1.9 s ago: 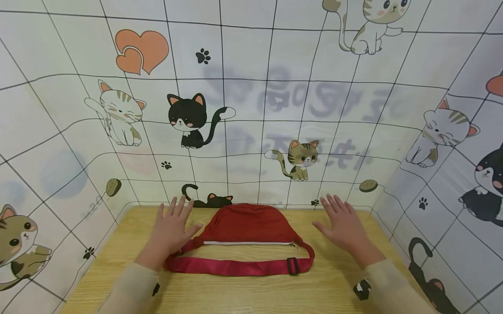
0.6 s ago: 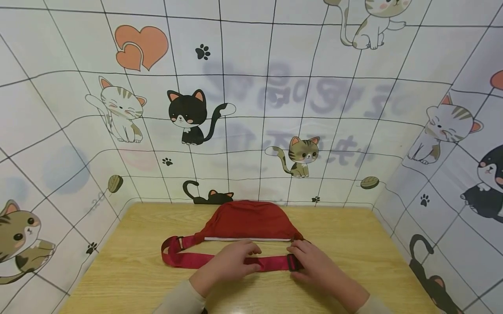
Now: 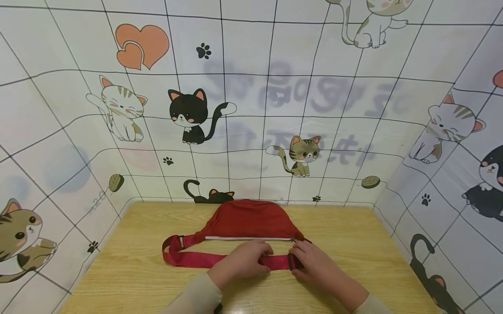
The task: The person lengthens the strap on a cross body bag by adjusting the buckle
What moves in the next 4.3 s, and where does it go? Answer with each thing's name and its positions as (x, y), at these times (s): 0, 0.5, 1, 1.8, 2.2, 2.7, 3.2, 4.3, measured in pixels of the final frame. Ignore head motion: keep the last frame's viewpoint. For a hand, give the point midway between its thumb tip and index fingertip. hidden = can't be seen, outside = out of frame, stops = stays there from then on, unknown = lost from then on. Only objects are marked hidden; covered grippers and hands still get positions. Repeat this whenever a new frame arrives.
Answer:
left hand: (274, 264) (273, 264) (274, 255) (279, 251) (281, 251) (285, 252) (275, 252) (276, 255)
right hand: (294, 263) (293, 261) (295, 254) (294, 254) (293, 254) (289, 254) stops

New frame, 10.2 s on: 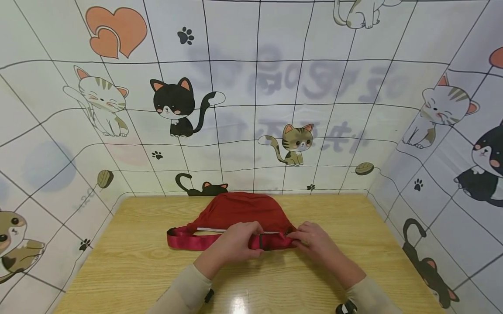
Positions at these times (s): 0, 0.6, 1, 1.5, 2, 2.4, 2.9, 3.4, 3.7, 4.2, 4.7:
right hand: (293, 242) (297, 238) (279, 240) (294, 238) (277, 239) (276, 240) (272, 239) (280, 238) (279, 239) (265, 241) (268, 242)

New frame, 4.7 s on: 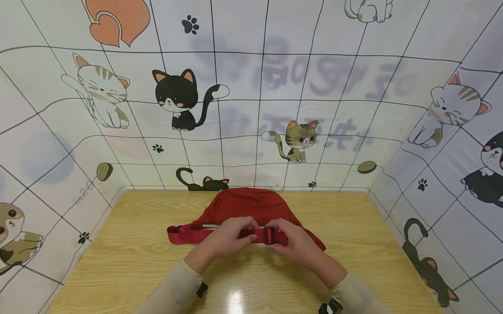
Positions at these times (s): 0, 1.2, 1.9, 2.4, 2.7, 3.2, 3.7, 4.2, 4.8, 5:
right hand: (270, 239) (273, 236) (270, 240) (273, 239) (272, 239) (269, 239) (272, 237) (270, 238) (279, 232) (275, 234)

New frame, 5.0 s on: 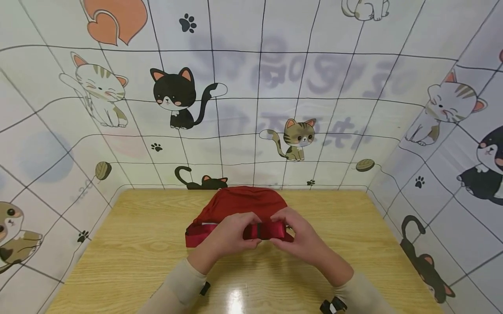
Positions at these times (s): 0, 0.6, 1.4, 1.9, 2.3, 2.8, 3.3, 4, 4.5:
left hand: (263, 234) (262, 234) (261, 235) (258, 233) (256, 232) (254, 233) (250, 234) stops
right hand: (274, 232) (270, 233) (265, 236) (272, 233) (281, 229) (293, 230) (294, 234) (294, 233) (275, 233)

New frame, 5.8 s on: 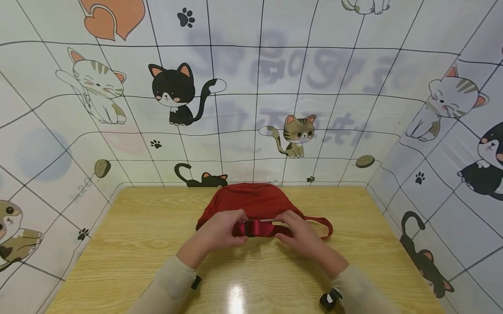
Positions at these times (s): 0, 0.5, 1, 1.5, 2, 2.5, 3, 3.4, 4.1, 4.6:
right hand: (278, 229) (272, 230) (288, 229) (263, 230) (262, 229) (265, 231) (256, 233) (258, 233) (262, 231) (256, 232)

